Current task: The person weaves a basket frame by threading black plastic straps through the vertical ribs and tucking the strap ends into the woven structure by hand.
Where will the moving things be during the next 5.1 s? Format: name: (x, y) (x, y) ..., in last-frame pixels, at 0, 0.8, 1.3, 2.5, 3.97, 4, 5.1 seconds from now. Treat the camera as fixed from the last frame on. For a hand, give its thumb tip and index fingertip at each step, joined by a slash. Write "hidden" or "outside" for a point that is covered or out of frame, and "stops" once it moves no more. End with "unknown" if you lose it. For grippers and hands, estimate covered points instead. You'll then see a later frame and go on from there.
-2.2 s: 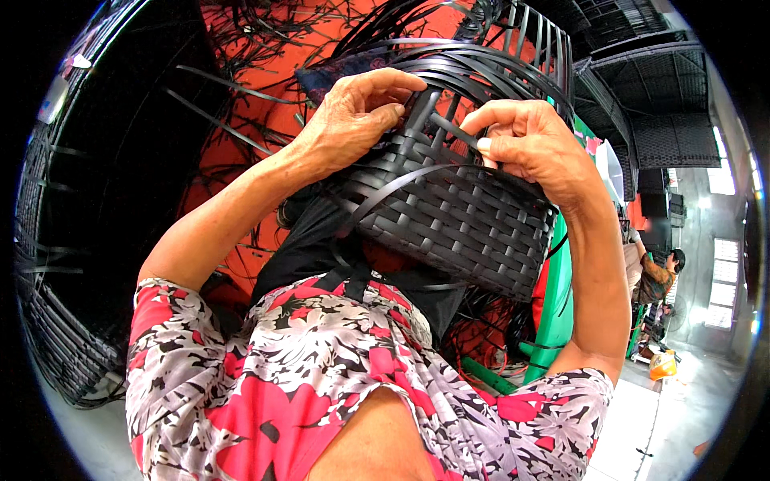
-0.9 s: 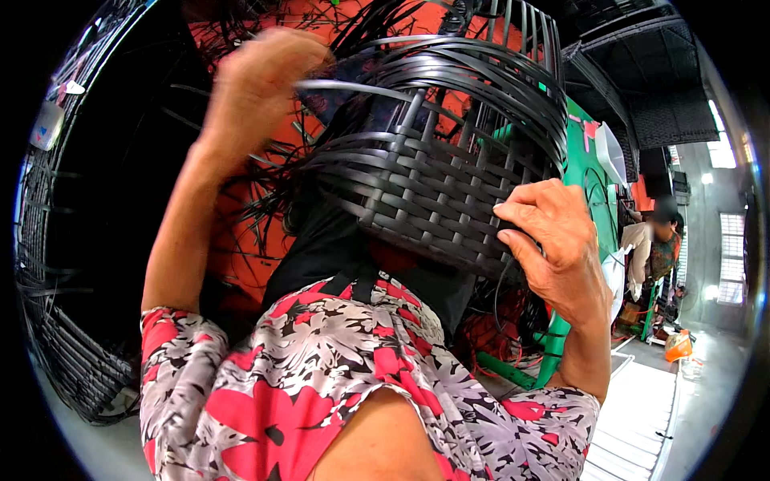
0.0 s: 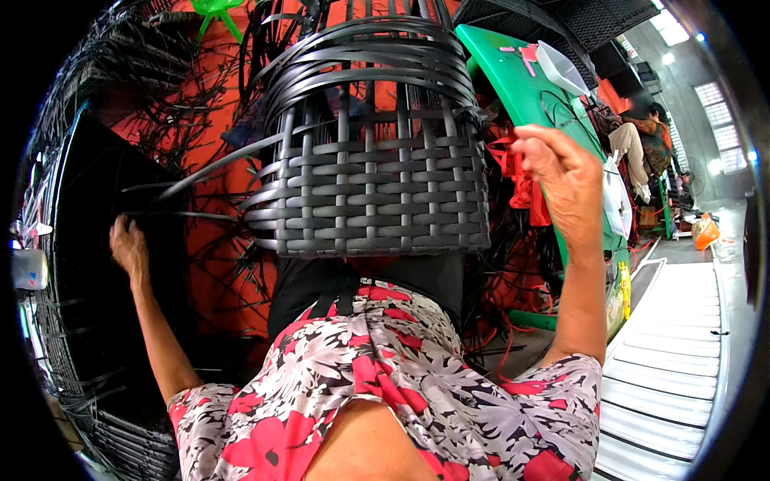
black plastic strap: (199, 177) (264, 160) (235, 172) (234, 91) (363, 165) (362, 165) (352, 150)
left hand: (133, 217)/(128, 212) (267, 149)/(245, 153) (215, 191)/(205, 199) (195, 185)/(200, 191) (337, 182)/(333, 189) (340, 183)/(335, 190) (328, 180)/(322, 177)
right hand: (524, 143)/(519, 133) (493, 136)/(487, 126) (498, 151)/(498, 133) outside (412, 141)/(378, 127) (406, 152)/(364, 136) (418, 124)/(368, 119)

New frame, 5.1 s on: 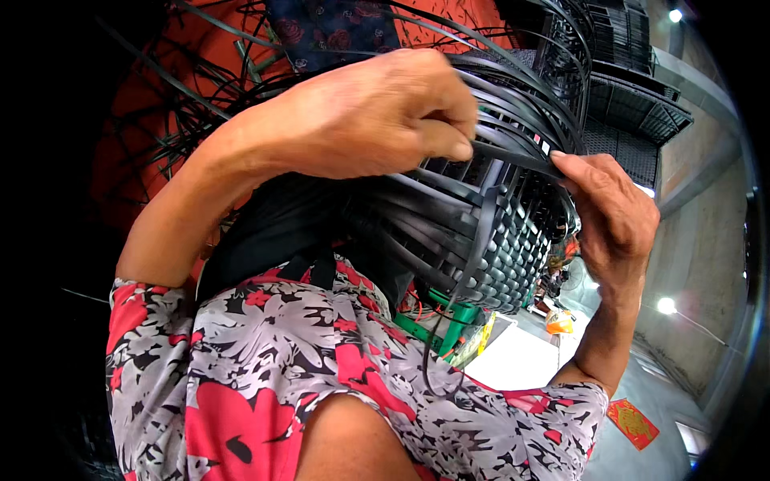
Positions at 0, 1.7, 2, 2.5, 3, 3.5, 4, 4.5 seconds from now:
black plastic strap: (511, 156) (300, 141) (299, 88) (410, 121) (330, 148) hidden hidden hidden
black plastic strap: hidden hidden hidden hidden hidden hidden (527, 190) (576, 128)
left hand: (469, 158)/(453, 144) (127, 142)/(127, 150) (112, 142)/(102, 135) (406, 162)/(412, 152) (267, 157)/(255, 160) (212, 103)/(211, 91) (509, 162)/(523, 163) (707, 162)/(700, 101)
right hand: (561, 186)/(551, 156) (603, 255)/(607, 224) (533, 269)/(542, 255) (521, 261)/(532, 251) (518, 266)/(530, 255) (536, 249)/(543, 239) (522, 213)/(529, 205) (667, 125)/(611, 80)

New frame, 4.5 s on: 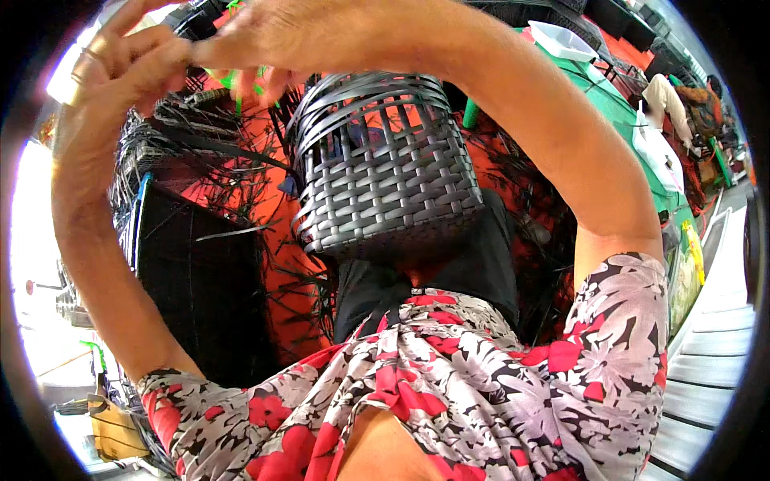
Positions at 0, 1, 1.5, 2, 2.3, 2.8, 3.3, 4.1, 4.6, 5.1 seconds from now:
black plastic strap: (235, 150) (321, 243) (435, 286) (435, 352) (421, 248) (407, 234) (391, 124) (363, 125) (341, 110) (369, 127)
left hand: (201, 33)/(216, 1) (453, 294)/(443, 291) (383, 304)/(383, 291) (361, 294)/(372, 276) (367, 274)/(356, 262) (373, 235)/(364, 225) (331, 157)/(325, 128) (348, 135)/(343, 127) (332, 112)/(332, 129) (340, 138)/(346, 125)
right hand: (220, 64)/(251, 72) (524, 288)/(501, 232) (478, 299)/(466, 266) (455, 329)/(419, 285) (459, 270)/(438, 203) (423, 255)/(410, 220) (427, 138)/(412, 111) (392, 139)/(369, 120) (355, 116)/(348, 95) (384, 128)/(377, 116)

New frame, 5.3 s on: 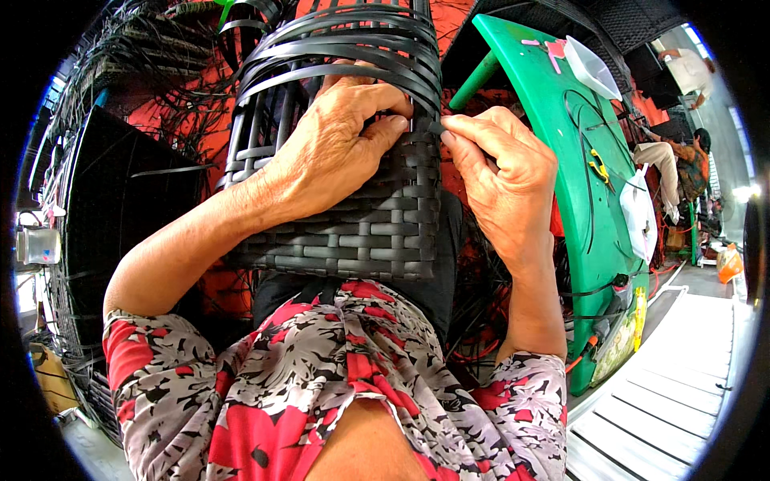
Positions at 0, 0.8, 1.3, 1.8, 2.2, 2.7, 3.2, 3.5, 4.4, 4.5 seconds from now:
black plastic strap: (431, 125) (443, 112) (435, 111) (423, 107) (402, 99) (405, 115) (384, 112) (363, 66) (316, 81) (313, 79)
left hand: (398, 125)/(403, 111) (422, 108)/(395, 94) (425, 106)/(409, 109) (403, 112)/(396, 99) (394, 96)/(389, 103) (372, 127)/(369, 129) (376, 114)/(377, 113) (341, 65)/(354, 59) (315, 92)/(310, 102) (302, 90)/(302, 94)
right hand: (451, 136)/(451, 122) (463, 117)/(464, 111) (454, 125)/(454, 117) (430, 118)/(437, 107) (420, 110)/(417, 94) (434, 116)/(440, 114) (401, 121)/(410, 123) (369, 87)/(377, 87) (320, 90)/(323, 100) (312, 81)/(317, 94)

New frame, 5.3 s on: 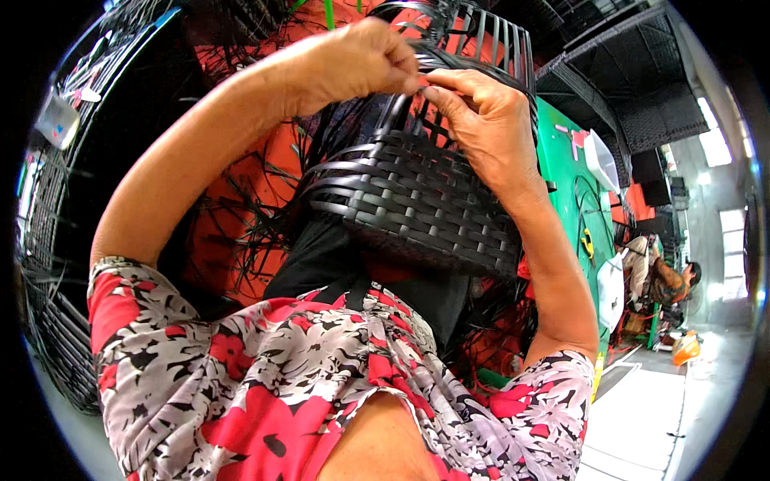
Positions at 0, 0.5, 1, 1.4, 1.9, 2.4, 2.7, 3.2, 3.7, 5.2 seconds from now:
black plastic strap: (421, 84) (434, 107) (427, 137) (408, 139) (313, 178) (415, 171) (403, 157) (398, 125) (414, 140) hidden
black plastic strap: hidden hidden hidden hidden hidden hidden hidden hidden (552, 163) (557, 124)
left hand: (412, 93)/(403, 93) (395, 109)/(403, 119) (420, 128)/(412, 138) (410, 141)/(415, 142) (202, 161)/(199, 158) (315, 159)/(309, 165) (260, 184)/(256, 189) (375, 120)/(362, 142) (318, 108)/(318, 115) (607, 187)/(599, 204)
right hand: (429, 92)/(426, 89) (437, 99)/(439, 101) (441, 132)/(446, 133) (399, 139)/(418, 134) (585, 201)/(591, 201) (498, 252)/(509, 240) (497, 248)/(509, 234) (498, 191)/(528, 158) (545, 190)/(553, 176) (548, 85)/(523, 49)

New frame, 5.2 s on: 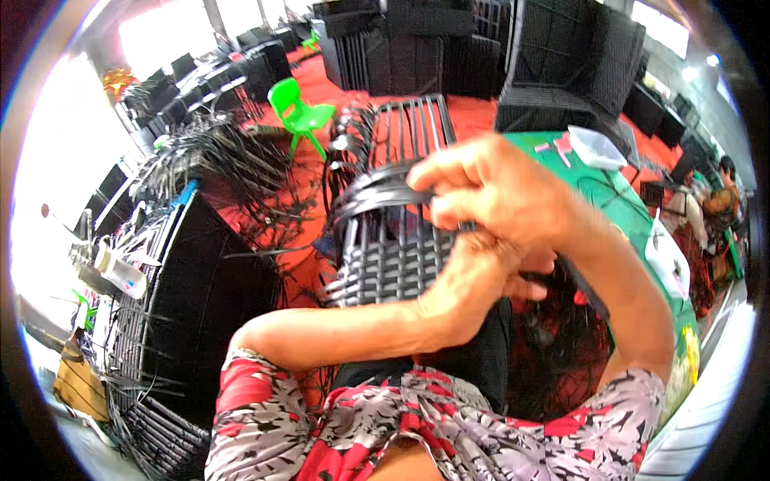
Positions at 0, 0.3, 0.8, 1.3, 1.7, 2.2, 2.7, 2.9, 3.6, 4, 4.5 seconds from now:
black plastic strap: (463, 222) (508, 229) (444, 242) (465, 290) (506, 314) (439, 265) (507, 188) (508, 198) (466, 216) (437, 206) (434, 216)
left hand: (529, 234)/(541, 243) (447, 192)/(476, 178) (240, 153)/(257, 149) (543, 331)/(555, 325) (443, 256)/(475, 275) (534, 315)/(547, 327) (528, 328)/(529, 319) (466, 269)/(478, 258) (447, 216)/(446, 210) (429, 202)/(430, 207) (414, 226)/(420, 220)
right hand: (436, 210)/(417, 190) (539, 259)/(526, 235) (601, 325)/(598, 321) (513, 321)/(509, 297) (576, 335)/(580, 327) (505, 301)/(493, 270) (529, 208)/(518, 216) (534, 216)/(530, 215) (481, 218)/(486, 219) (454, 211)/(450, 197) (451, 218)/(455, 212)

